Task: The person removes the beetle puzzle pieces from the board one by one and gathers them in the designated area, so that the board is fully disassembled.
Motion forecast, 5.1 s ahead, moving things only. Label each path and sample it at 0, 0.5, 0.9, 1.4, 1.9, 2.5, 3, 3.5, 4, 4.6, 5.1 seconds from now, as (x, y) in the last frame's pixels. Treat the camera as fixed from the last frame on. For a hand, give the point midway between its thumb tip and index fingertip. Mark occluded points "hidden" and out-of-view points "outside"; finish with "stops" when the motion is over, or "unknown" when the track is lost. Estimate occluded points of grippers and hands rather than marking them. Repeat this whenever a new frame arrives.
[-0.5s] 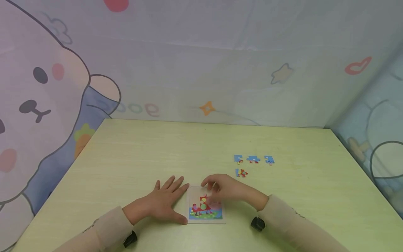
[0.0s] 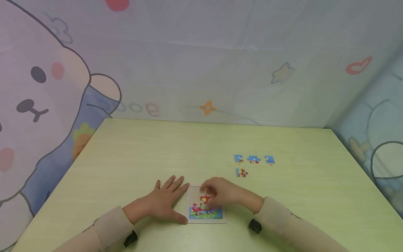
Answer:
red spotted center puzzle piece: (205, 202) (205, 202) (205, 202) (205, 200) (206, 200) (211, 194) (234, 178) (253, 172) stops
right hand: (202, 195) (202, 200) (203, 201) (201, 199) (203, 198) (210, 188) (231, 174) (247, 168) (252, 167) stops

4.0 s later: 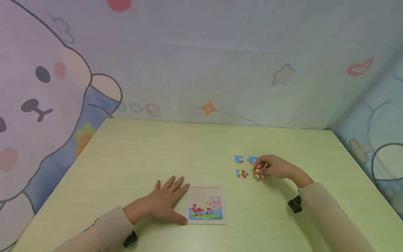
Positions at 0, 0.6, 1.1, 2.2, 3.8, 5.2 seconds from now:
right hand: (252, 168) (251, 168) (250, 166) (225, 173) (209, 200) (210, 198)

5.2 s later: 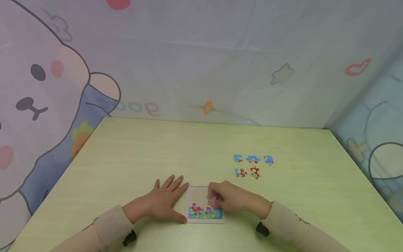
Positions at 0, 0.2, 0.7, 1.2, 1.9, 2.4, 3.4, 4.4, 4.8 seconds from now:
pink face puzzle piece: (213, 201) (214, 200) (237, 178) (263, 166) (270, 171) (270, 172) hidden (271, 173) (271, 173)
right hand: (210, 198) (211, 196) (231, 177) (255, 165) (261, 168) (261, 169) (254, 163) (204, 186) (196, 199)

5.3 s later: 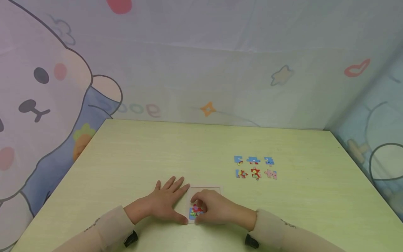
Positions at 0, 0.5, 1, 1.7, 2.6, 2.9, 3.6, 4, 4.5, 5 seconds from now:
corner puzzle piece with red and green pattern: (195, 212) (195, 212) (195, 212) (199, 208) (241, 189) (243, 189) stops
right hand: (193, 206) (194, 207) (194, 207) (197, 200) (236, 180) (237, 181) (238, 183) (238, 183) (229, 181) (212, 194)

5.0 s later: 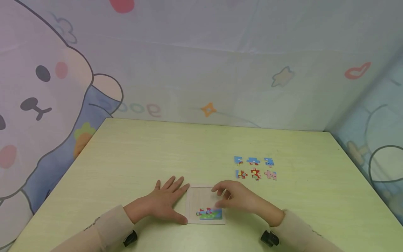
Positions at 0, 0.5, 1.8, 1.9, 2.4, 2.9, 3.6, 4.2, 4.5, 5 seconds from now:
green and blue edge puzzle piece: (205, 213) (205, 213) (204, 214) (204, 214) (204, 214) (209, 210) (239, 194) (258, 189) (260, 190) (261, 190)
right hand: (212, 194) (203, 203) (204, 209) (204, 209) (203, 206) (208, 199) (235, 188) (252, 183) stops

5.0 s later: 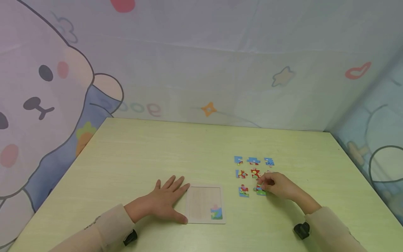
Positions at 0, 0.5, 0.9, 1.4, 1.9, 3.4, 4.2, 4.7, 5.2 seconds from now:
blue-green corner puzzle piece with pink tab: (217, 212) (217, 212) (217, 212) (217, 212) (217, 212) (216, 212) (217, 212) (220, 209) (243, 198)
right hand: (255, 183) (254, 181) (245, 180) (227, 188) (214, 200) (213, 210) (214, 206) (218, 199) (239, 189)

